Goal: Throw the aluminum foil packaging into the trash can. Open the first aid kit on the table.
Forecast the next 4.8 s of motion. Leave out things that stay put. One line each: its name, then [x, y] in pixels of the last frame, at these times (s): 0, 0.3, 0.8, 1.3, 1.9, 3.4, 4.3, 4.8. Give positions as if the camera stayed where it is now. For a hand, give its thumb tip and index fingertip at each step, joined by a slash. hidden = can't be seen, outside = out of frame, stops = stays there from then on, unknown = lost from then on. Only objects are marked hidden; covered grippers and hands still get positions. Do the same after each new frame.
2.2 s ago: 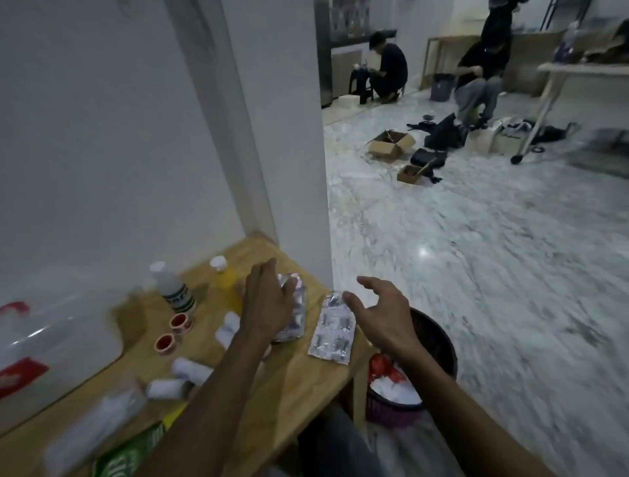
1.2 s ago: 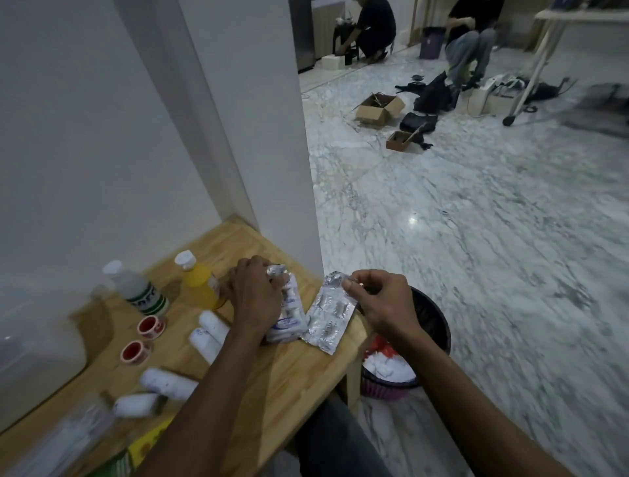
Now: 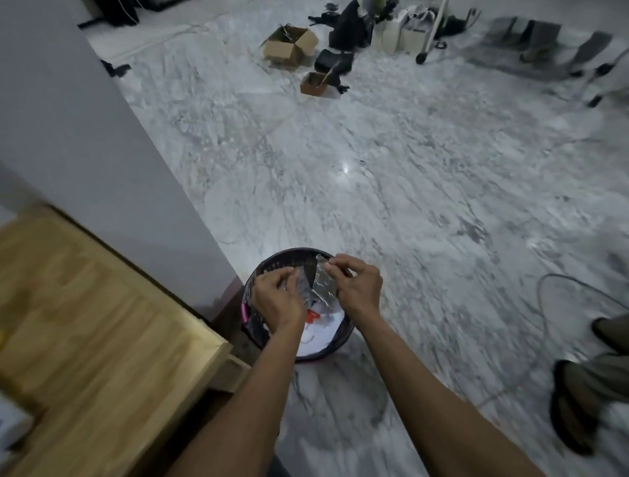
silver foil blister pack: [304, 287] [301, 328] [301, 328] [301, 328] [301, 328] hidden hidden hidden
silver foil blister pack: [325, 282] [318, 299] [314, 327] [314, 327] [314, 327] hidden hidden hidden
left hand: [297, 273]/[295, 269] [296, 274]/[282, 266] [293, 273]/[275, 264] [293, 257]/[270, 244] outside unknown
right hand: [325, 265]/[330, 262] [313, 268]/[321, 261] [312, 267]/[323, 257] [325, 255]/[335, 239] [25, 366]/[47, 297] outside outside outside

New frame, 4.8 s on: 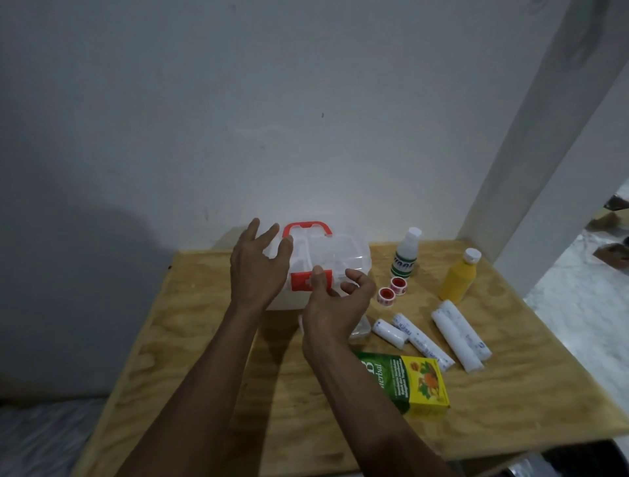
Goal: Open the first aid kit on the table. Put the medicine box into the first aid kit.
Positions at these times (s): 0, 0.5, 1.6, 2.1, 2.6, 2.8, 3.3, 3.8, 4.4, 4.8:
clear first aid kit lid with red latch and handle: [314, 254] [315, 254] [308, 246] [306, 230] [298, 194] [302, 188] stops
left hand: [289, 234]/[275, 221] [288, 235]/[275, 222] [289, 233]/[275, 220] [266, 220]/[243, 213] [290, 241]/[261, 231] [291, 246]/[261, 231] [289, 247]/[263, 232] [289, 246]/[263, 234] [288, 248]/[264, 241] [288, 249]/[265, 244]
right hand: [321, 263]/[351, 268] [317, 267]/[343, 273] [312, 263]/[319, 256] [315, 234]/[320, 227] [313, 148]/[320, 142] [310, 136]/[320, 131] [311, 130]/[320, 117] [315, 129]/[327, 115] [351, 224]/[356, 204] [408, 385]/[400, 334]

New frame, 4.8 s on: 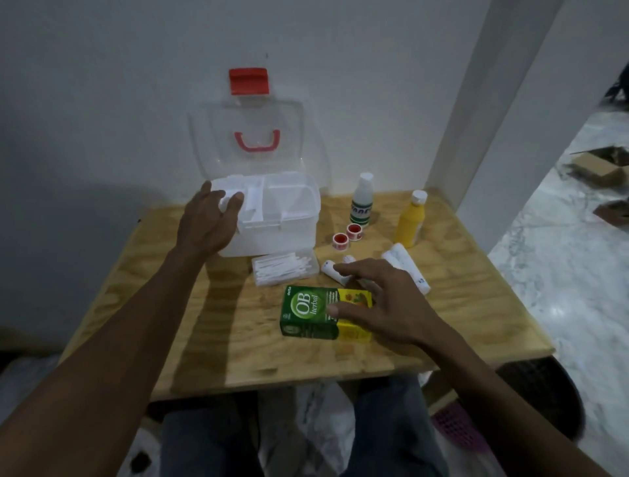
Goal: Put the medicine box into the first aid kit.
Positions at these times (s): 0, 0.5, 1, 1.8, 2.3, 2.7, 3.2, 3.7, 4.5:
green and yellow medicine box: [325, 313] [327, 312] [320, 211] [289, 198] [280, 209] [280, 219] [283, 217] [274, 220] [274, 219]
right hand: [331, 308]/[333, 267] [333, 331]/[330, 290] [327, 216]/[328, 188] [281, 192]/[281, 175] [272, 213]/[271, 197] [279, 224]/[276, 208] [282, 181]/[274, 177] [266, 189]/[260, 165] [260, 185]/[259, 166]

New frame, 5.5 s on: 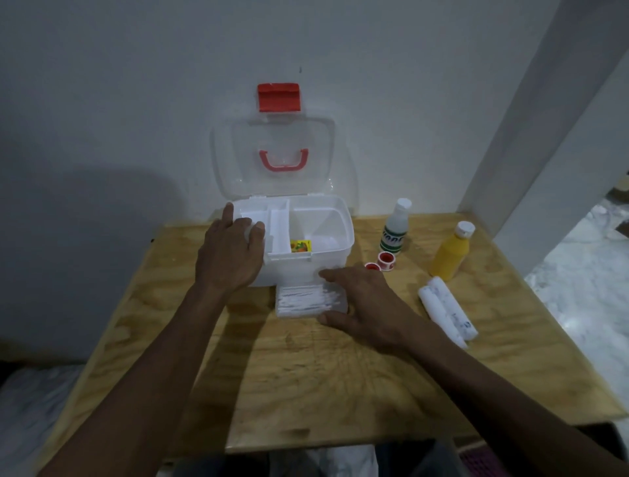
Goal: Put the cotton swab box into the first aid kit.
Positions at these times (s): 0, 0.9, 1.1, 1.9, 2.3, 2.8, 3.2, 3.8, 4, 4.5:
clear cotton swab box: [311, 299] [334, 256] [341, 215] [314, 218] [307, 224] [301, 228] hidden hidden hidden hidden
right hand: [320, 316]/[322, 269] [354, 275]/[356, 227] [353, 223]/[359, 185] [318, 226]/[320, 193] [307, 238]/[310, 206] [301, 211]/[296, 191] [284, 208]/[285, 187] [289, 204]/[286, 179] [290, 205]/[286, 182] [287, 207]/[287, 184]

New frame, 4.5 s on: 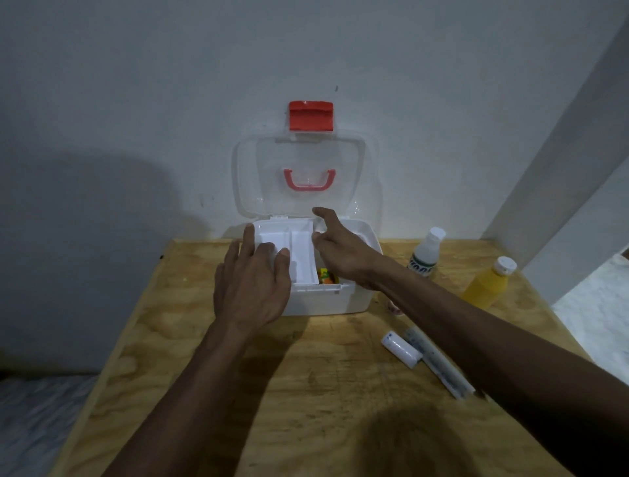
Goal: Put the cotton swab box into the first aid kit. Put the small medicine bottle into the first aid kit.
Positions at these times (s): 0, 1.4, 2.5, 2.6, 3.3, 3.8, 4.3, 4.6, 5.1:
small red and white roll: [394, 308] [394, 308] [401, 307] [403, 307] [296, 264] [254, 236] [261, 240] stops
small red and white roll: [415, 292] [415, 292] [422, 298] [423, 298] [355, 252] [274, 225] [273, 234] stops
left hand: [284, 251]/[274, 248] [419, 311]/[409, 291] [406, 314]/[408, 319] [412, 315]/[413, 320] [305, 275]/[301, 267] [261, 239]/[254, 229] [268, 239]/[259, 237] [267, 241]/[259, 232] [269, 242]/[259, 231]
right hand: [313, 232]/[313, 206] [435, 292]/[432, 279] [419, 300]/[422, 301] [423, 300]/[425, 301] [353, 259]/[356, 255] [270, 228]/[273, 225] [269, 237]/[274, 229] [271, 239]/[272, 231] [276, 234]/[280, 223]

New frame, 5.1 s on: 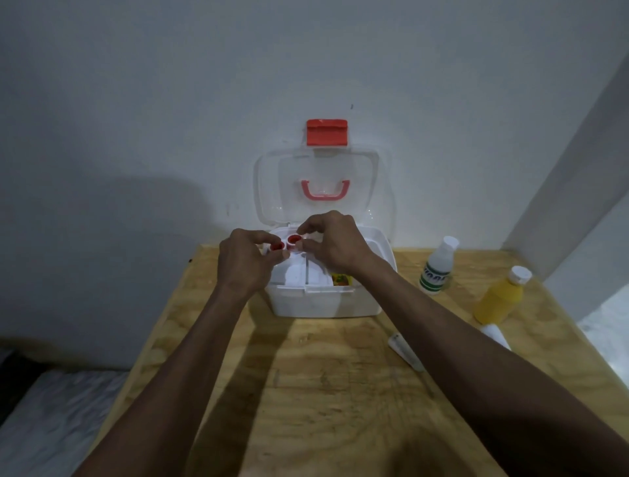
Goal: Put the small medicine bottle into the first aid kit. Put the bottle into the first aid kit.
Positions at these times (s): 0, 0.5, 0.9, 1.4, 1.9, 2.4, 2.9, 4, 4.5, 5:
white bottle with green label: [438, 266] [438, 266] [438, 266] [441, 257] [442, 265] [459, 228] [357, 211] [356, 254] stops
yellow bottle with white cap: [501, 297] [501, 297] [501, 297] [498, 296] [498, 295] [502, 253] [390, 226] [372, 261] stops
left hand: [287, 247]/[278, 237] [361, 251]/[348, 231] [473, 279]/[460, 248] [463, 260]/[449, 236] [458, 249]/[452, 237] [477, 194]/[466, 180] [361, 177]/[354, 166] [367, 224]/[363, 222] [362, 230]/[363, 224] [359, 234]/[362, 225]
right hand: [294, 240]/[298, 230] [394, 250]/[396, 239] [543, 279]/[551, 263] [515, 281]/[526, 266] [516, 279]/[526, 266] [533, 226]/[539, 214] [404, 198]/[408, 186] [377, 238]/[379, 230] [369, 251]/[376, 241] [374, 254]/[379, 243]

